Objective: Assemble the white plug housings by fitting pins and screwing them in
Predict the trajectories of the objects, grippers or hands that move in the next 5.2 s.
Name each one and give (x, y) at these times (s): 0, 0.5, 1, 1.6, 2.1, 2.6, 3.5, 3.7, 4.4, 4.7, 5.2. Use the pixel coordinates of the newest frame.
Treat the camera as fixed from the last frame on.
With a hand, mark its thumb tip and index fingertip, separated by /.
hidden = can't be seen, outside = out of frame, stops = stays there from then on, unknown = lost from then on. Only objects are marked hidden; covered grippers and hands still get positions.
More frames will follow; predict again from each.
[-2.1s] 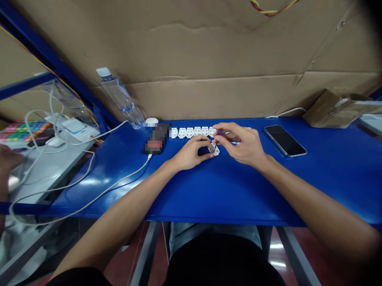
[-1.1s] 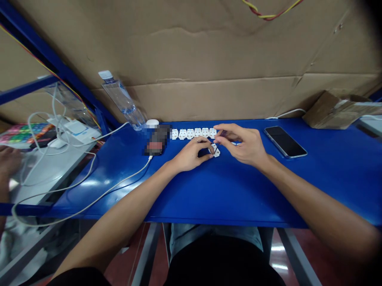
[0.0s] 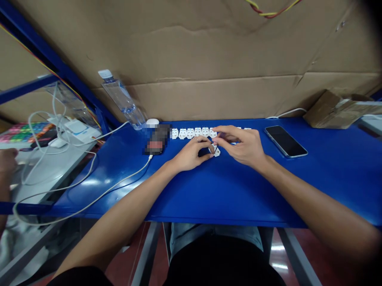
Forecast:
purple-handled screwdriver: (218, 138) (218, 137) (218, 138) hidden hidden hidden hidden hidden (238, 125) (239, 123) (228, 129)
white plug housing: (216, 151) (216, 151) (216, 151) (217, 148) (221, 132) stops
white plug housing: hidden hidden hidden (229, 131) (231, 132) (232, 133) (220, 146) (217, 154) stops
left hand: (213, 155)/(214, 154) (214, 155)/(214, 154) (213, 154)/(215, 153) (209, 151)/(211, 140) (209, 148)/(211, 139) (209, 148)/(211, 140) (211, 153)/(212, 139) (214, 159)/(215, 142) (216, 159)/(217, 146) (215, 156)/(217, 145) (217, 153)/(217, 147)
right hand: (215, 139)/(211, 131) (213, 139)/(214, 134) (212, 141)/(212, 137) (220, 155)/(218, 153) (222, 137)/(223, 135) (229, 133)/(228, 132) (223, 152)/(224, 154) (224, 154)/(220, 154) (233, 125)/(234, 124) (234, 122)/(235, 122) (225, 131)/(225, 128)

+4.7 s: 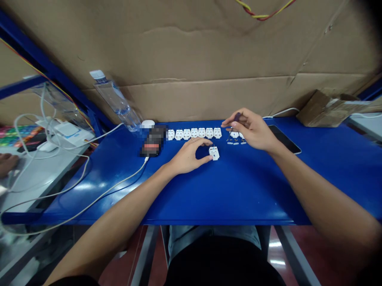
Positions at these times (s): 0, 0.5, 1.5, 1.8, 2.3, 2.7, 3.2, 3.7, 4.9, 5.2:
purple-handled screwdriver: (235, 123) (224, 130) (224, 130) (241, 115) (266, 99) (267, 99) (276, 91) (254, 110) (247, 116) (247, 117)
small metal pin piece: (230, 144) (230, 144) (230, 144) (230, 144) (230, 144) (231, 145) (224, 150) (216, 157) stops
left hand: (212, 156)/(213, 145) (214, 153)/(214, 147) (215, 151)/(214, 149) (214, 144)/(214, 139) (225, 143)/(230, 144) (226, 145)/(231, 144) (224, 151)/(223, 147) (215, 155)/(215, 153) (209, 161)/(211, 163) (211, 157)/(212, 160)
right hand: (230, 123)/(231, 122) (221, 131)/(221, 128) (220, 132)/(221, 127) (236, 115)/(239, 108) (265, 97)/(268, 89) (265, 97)/(269, 90) (274, 90)/(278, 83) (253, 108)/(254, 102) (245, 117)/(244, 111) (245, 118)/(244, 111)

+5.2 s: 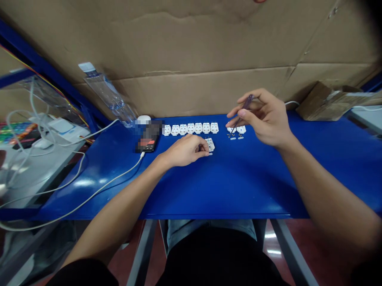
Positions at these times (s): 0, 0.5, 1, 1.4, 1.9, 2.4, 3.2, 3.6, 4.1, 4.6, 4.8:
purple-handled screwdriver: (242, 110) (233, 119) (220, 126) (220, 126) (217, 129) (216, 129) stops
right hand: (239, 111)/(239, 105) (228, 119)/(229, 112) (217, 130)/(218, 125) (216, 131)/(217, 127) (213, 135)/(210, 121) (216, 132)/(206, 118) (213, 132)/(209, 120) (212, 131)/(211, 119) (208, 133)/(211, 123) (216, 132)/(208, 119) (215, 133)/(206, 119)

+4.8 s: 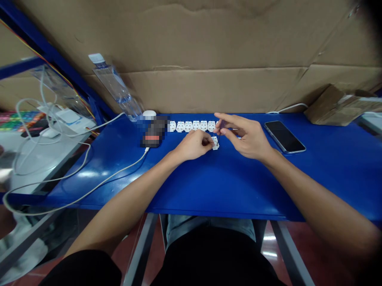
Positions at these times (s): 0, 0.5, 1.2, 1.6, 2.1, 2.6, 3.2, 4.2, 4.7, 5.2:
purple-handled screwdriver: (221, 126) (222, 126) (222, 126) (222, 125) (222, 125) (220, 126) (222, 126) (222, 127) (241, 117) (242, 116)
left hand: (211, 145)/(214, 149) (211, 145)/(215, 149) (210, 145)/(214, 149) (210, 145)/(214, 149) (210, 145)/(215, 149) (210, 146)/(214, 150) (210, 145)/(214, 149) (213, 151)/(213, 148) (214, 150)/(213, 147) (217, 152)/(219, 140)
right hand: (222, 131)/(214, 116) (222, 131)/(217, 117) (216, 129)/(215, 117) (216, 128)/(218, 118) (219, 127)/(214, 118) (219, 129)/(210, 120) (217, 130)/(219, 120) (220, 129)/(221, 123) (235, 113)/(241, 108) (237, 114)/(242, 110)

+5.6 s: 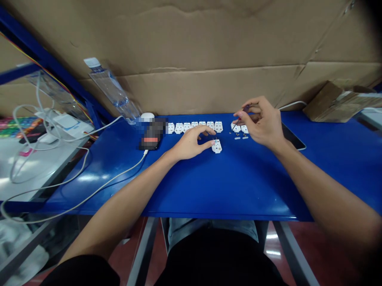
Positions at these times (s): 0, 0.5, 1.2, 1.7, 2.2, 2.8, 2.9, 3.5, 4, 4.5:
purple-handled screwdriver: (242, 115) (233, 122) (231, 126) (225, 131) stops
left hand: (215, 142)/(216, 135) (219, 143)/(219, 143) (220, 147)/(218, 147) (220, 148)/(218, 148) (218, 152)/(218, 151) (217, 149)/(217, 151) (217, 149)/(217, 150) (217, 150)/(219, 148) (215, 153)/(217, 150) (216, 152)/(216, 151)
right hand: (236, 113)/(242, 108) (231, 120)/(237, 113) (227, 127)/(231, 116) (221, 140)/(220, 122) (220, 141)/(217, 123) (220, 140)/(217, 124) (220, 140)/(217, 123) (219, 140)/(215, 124) (220, 139)/(214, 124) (222, 137)/(215, 124)

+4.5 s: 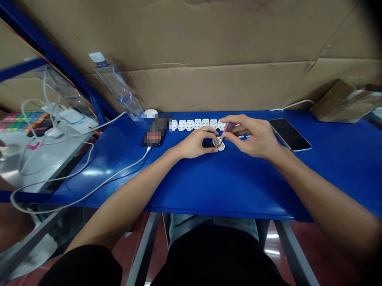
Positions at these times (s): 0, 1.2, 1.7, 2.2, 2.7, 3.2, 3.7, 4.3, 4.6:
left hand: (219, 150)/(219, 149) (219, 150)/(219, 149) (219, 150)/(219, 148) (219, 150)/(219, 148) (218, 150)/(219, 148) (220, 150)/(219, 148) (219, 150)/(219, 148) (218, 150)/(220, 136) (215, 141)/(215, 130)
right hand: (225, 135)/(219, 122) (225, 134)/(217, 122) (222, 135)/(218, 125) (220, 136)/(215, 124) (220, 134)/(217, 122) (223, 133)/(214, 124) (221, 134)/(216, 128) (224, 143)/(220, 141) (226, 144)/(224, 144)

